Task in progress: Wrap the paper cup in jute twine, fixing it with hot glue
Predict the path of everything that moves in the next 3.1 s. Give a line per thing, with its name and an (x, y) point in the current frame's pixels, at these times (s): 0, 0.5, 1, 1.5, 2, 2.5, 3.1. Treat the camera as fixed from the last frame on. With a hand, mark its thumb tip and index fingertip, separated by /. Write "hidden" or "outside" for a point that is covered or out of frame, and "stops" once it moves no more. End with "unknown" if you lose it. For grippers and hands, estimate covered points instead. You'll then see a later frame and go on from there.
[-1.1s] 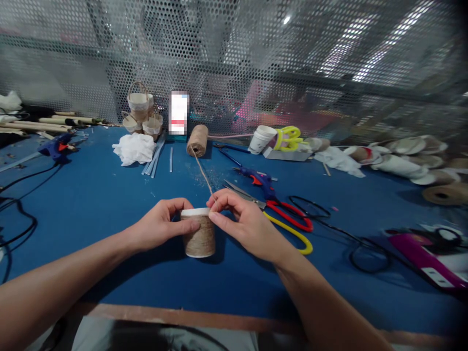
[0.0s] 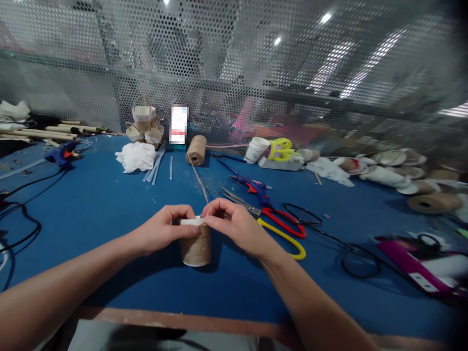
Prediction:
twine-wrapped paper cup: (195, 243) (194, 266) (187, 277) (195, 265) (196, 244) (200, 248) (201, 251)
jute twine strand: (200, 183) (192, 198) (201, 206) (199, 190) (202, 196) (199, 195) (202, 192)
left hand: (203, 229)/(193, 230) (198, 252)/(187, 248) (191, 267)/(183, 262) (198, 252)/(190, 249) (198, 231)/(189, 233) (203, 245)/(194, 237) (202, 236)/(193, 239)
right hand: (205, 217)/(207, 219) (199, 168)/(200, 163) (189, 175)/(191, 174) (217, 150)/(212, 158) (219, 199)/(216, 208) (199, 220)/(204, 231) (197, 219)/(203, 229)

